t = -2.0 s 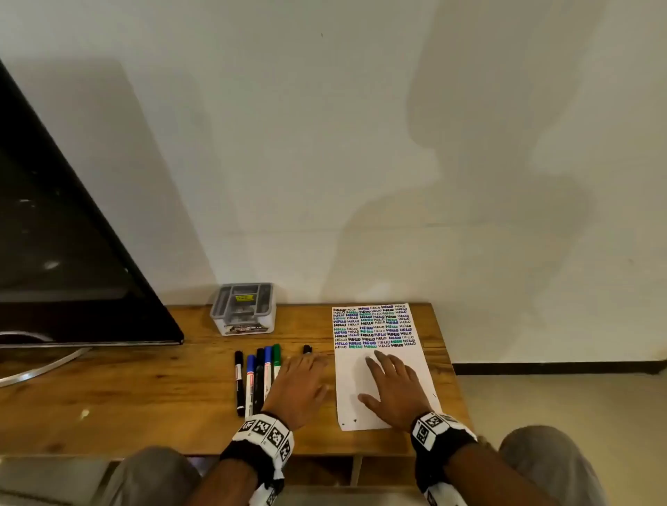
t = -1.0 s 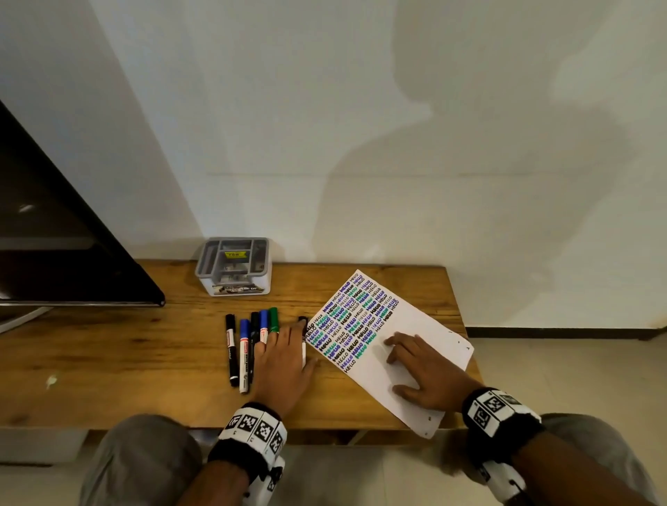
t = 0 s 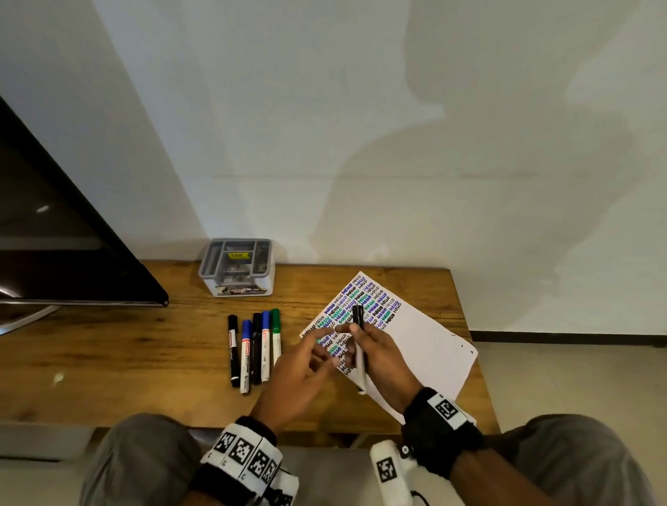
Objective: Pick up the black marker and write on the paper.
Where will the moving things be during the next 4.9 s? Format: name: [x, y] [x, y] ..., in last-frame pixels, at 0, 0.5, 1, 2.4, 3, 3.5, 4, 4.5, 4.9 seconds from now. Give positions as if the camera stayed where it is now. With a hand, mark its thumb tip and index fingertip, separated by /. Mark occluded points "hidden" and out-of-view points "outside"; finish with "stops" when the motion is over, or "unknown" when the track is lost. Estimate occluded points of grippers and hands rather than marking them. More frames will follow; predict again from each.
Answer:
black marker with white barrel: [360, 353] [351, 374] [349, 370] [423, 289] [414, 311] [393, 363] [376, 371] [377, 378] [376, 377]
black marker cap: [357, 315] [329, 366] [327, 362] [414, 291] stops
left hand: [339, 359]/[335, 327] [330, 369]/[332, 362] [328, 362]/[328, 360] [326, 389]/[336, 360] [326, 385]/[333, 358] [326, 401]/[333, 378] stops
right hand: [353, 326]/[338, 330] [335, 373]/[327, 360] [332, 369]/[330, 361] [413, 296]/[419, 292] [414, 295]/[409, 274] [373, 366]/[367, 355] [354, 378]/[355, 373] [352, 384]/[357, 376] [352, 384]/[357, 379]

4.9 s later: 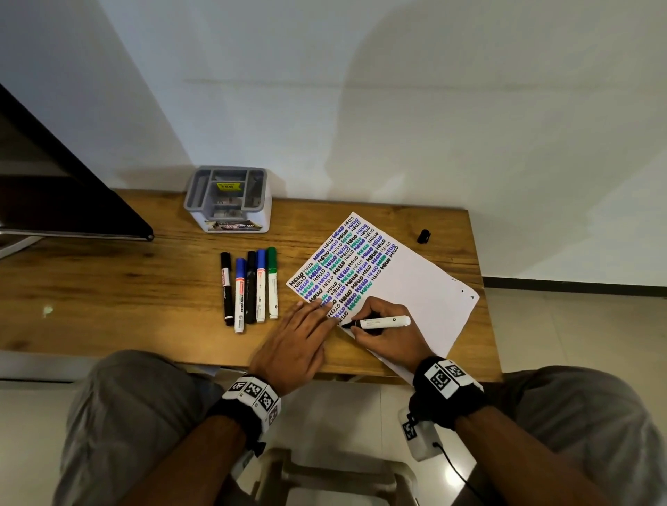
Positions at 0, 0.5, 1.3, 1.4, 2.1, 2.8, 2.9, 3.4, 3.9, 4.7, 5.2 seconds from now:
black marker with white barrel: [378, 322] [379, 325] [380, 322] [381, 322] [384, 319] [385, 319] [387, 318] [386, 318] [465, 246] [415, 262] [373, 319]
black marker cap: [423, 237] [423, 237] [423, 237] [423, 237] [423, 237] [423, 237] [423, 237] [423, 237] [423, 237] [376, 272] [315, 325]
left hand: [325, 344]/[334, 319] [325, 344]/[334, 319] [325, 345]/[335, 320] [325, 344]/[334, 320] [324, 344]/[334, 319] [325, 344]/[336, 316] [325, 344]/[336, 316] [325, 345]/[336, 317] [327, 342]/[339, 314] [328, 333]/[340, 297] [316, 334]/[314, 319]
right hand: [352, 329]/[357, 324] [352, 330]/[359, 326] [354, 326]/[360, 320] [354, 327]/[362, 323] [356, 321]/[362, 314] [360, 322]/[367, 317] [361, 320]/[367, 314] [360, 320]/[367, 314] [444, 232]/[446, 222] [381, 264]/[392, 243] [343, 310]/[339, 290]

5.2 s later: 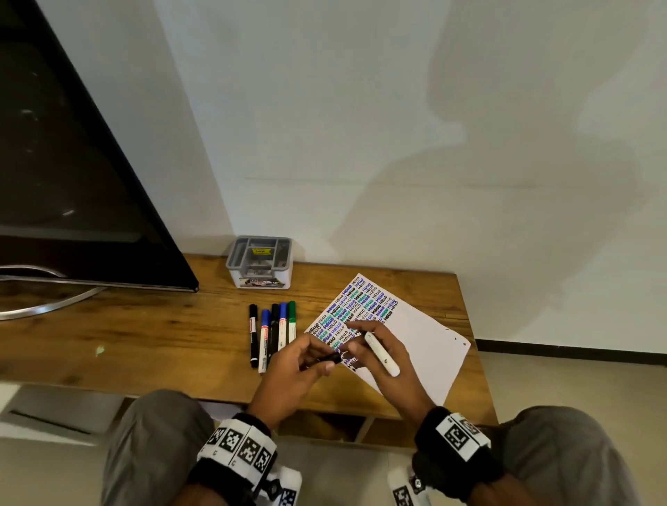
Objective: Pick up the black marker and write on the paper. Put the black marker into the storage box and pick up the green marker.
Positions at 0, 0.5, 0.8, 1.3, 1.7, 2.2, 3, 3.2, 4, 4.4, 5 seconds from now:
black marker with white barrel: [378, 352] [385, 349] [377, 348] [360, 349] [350, 354] [325, 300] [287, 244] stops
black marker cap: [331, 358] [325, 357] [325, 357] [326, 351] [324, 353] [307, 283] [289, 231] stops
green marker with white barrel: [292, 329] [292, 329] [292, 329] [292, 329] [292, 329] [292, 329] [292, 329] [292, 329] [292, 329] [295, 325] [341, 366]
green marker cap: [292, 311] [292, 311] [292, 311] [292, 311] [292, 311] [292, 311] [292, 311] [292, 311] [292, 311] [290, 304] [323, 354]
left hand: [332, 366]/[330, 352] [328, 366]/[328, 349] [327, 364]/[329, 350] [321, 358]/[322, 345] [315, 358]/[317, 345] [284, 311]/[284, 298] [271, 315]/[277, 311] [272, 314]/[278, 310] [276, 323]/[279, 317] [271, 322]/[275, 310] [317, 338]/[320, 340]
right hand: [354, 343]/[351, 327] [364, 345]/[361, 346] [358, 347]/[357, 344] [367, 351]/[365, 343] [348, 351]/[343, 351] [320, 310]/[324, 306] [280, 239]/[282, 238] [282, 239]/[284, 236] [286, 324]/[300, 324] [282, 316]/[303, 329] [337, 374]/[344, 362]

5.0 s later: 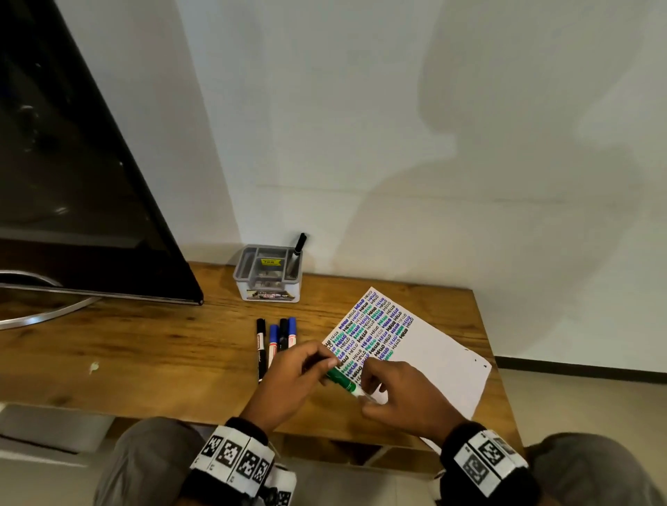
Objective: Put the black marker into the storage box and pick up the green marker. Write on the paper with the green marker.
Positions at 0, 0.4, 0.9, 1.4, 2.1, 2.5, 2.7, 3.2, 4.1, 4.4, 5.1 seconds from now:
green marker with white barrel: [360, 393] [370, 389] [365, 387] [380, 368] [451, 306] [451, 304] [460, 298] [418, 353] [397, 387] stops
green marker cap: [340, 379] [348, 380] [342, 380] [338, 369] [439, 313] stops
left hand: [334, 361]/[337, 363] [344, 383]/[347, 371] [342, 385]/[342, 376] [332, 377]/[333, 366] [349, 399]/[358, 369] [350, 408]/[363, 370] [345, 404]/[356, 367] [337, 407]/[351, 373] [337, 409]/[354, 377] stops
right hand: [355, 402]/[363, 388] [352, 388]/[347, 373] [348, 392]/[341, 373] [355, 375]/[355, 364] [439, 313]/[450, 306] [437, 309]/[448, 307] [464, 296]/[454, 306] [403, 349]/[392, 337] [372, 392]/[378, 387] stops

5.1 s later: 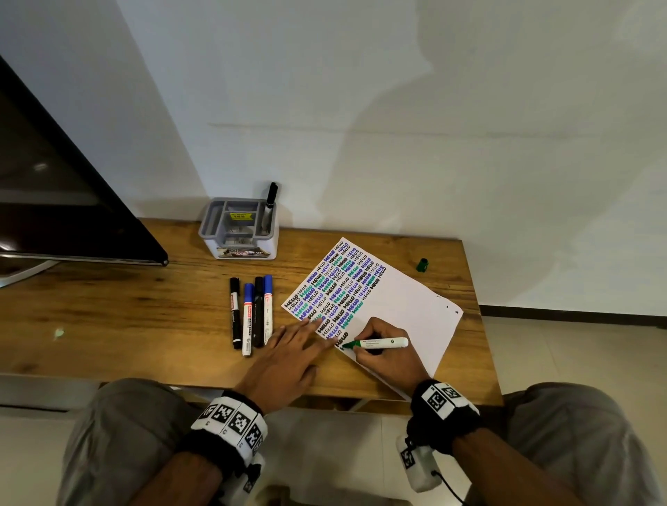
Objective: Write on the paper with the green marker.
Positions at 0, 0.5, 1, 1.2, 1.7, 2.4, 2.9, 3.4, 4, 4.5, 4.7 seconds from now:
green marker with white barrel: [377, 343] [377, 342] [379, 341] [380, 341] [383, 339] [385, 338] [410, 313] [443, 258] [395, 313] [362, 332] [377, 315]
green marker cap: [422, 265] [422, 265] [422, 265] [422, 265] [422, 265] [422, 265] [422, 265] [423, 264] [362, 320] [320, 344] [313, 335]
left hand: [317, 367]/[335, 334] [318, 365]/[337, 333] [317, 364]/[336, 332] [317, 366]/[336, 334] [317, 366]/[337, 334] [318, 366]/[337, 333] [317, 366]/[338, 334] [317, 366]/[336, 332] [324, 354]/[331, 319] [321, 353]/[319, 339] [314, 344]/[311, 330]
right hand: [353, 348]/[360, 345] [355, 347]/[361, 344] [356, 345]/[361, 341] [358, 346]/[362, 342] [360, 342]/[364, 337] [360, 341]/[367, 339] [388, 313]/[388, 313] [422, 267]/[432, 246] [369, 318]/[375, 297] [336, 331]/[338, 314] [366, 305]/[348, 305]

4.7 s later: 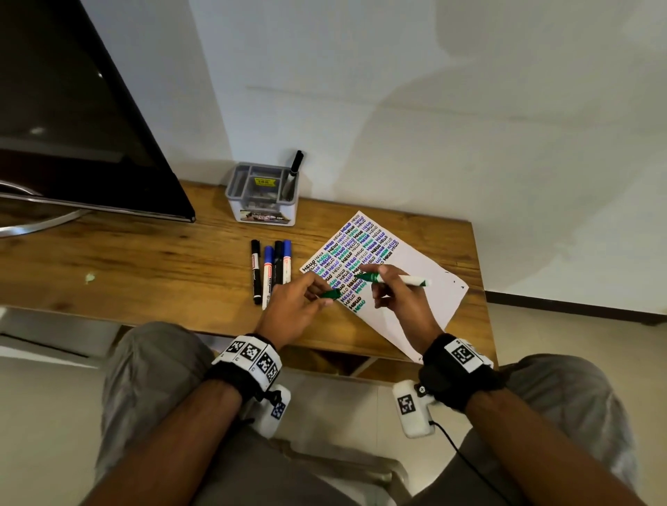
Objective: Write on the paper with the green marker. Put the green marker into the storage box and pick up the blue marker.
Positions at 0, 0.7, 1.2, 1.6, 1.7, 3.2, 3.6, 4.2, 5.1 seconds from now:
green marker with white barrel: [393, 279] [362, 292] [359, 299] [357, 305] [364, 307] [290, 181] [287, 184] stops
green marker cap: [330, 294] [332, 292] [336, 291] [345, 294] [356, 288] [304, 165] [298, 172] [294, 177] [294, 177]
blue marker with white barrel: [287, 268] [287, 268] [287, 268] [287, 268] [287, 268] [287, 268] [287, 268] [287, 268] [314, 274]
left hand: [331, 302]/[329, 290] [328, 297]/[329, 284] [332, 296]/[332, 282] [339, 307]/[339, 273] [333, 298]/[336, 274] [288, 277]/[291, 269] [286, 274]/[288, 267] [285, 273]/[285, 262] [289, 258]/[283, 240]
right hand: [383, 269]/[366, 268] [365, 286]/[356, 285] [352, 298]/[345, 300] [343, 276]/[335, 282] [355, 270]/[348, 297] [292, 173]/[293, 171] [292, 176]/[294, 174] [314, 189]/[318, 189] [311, 275]/[318, 273]

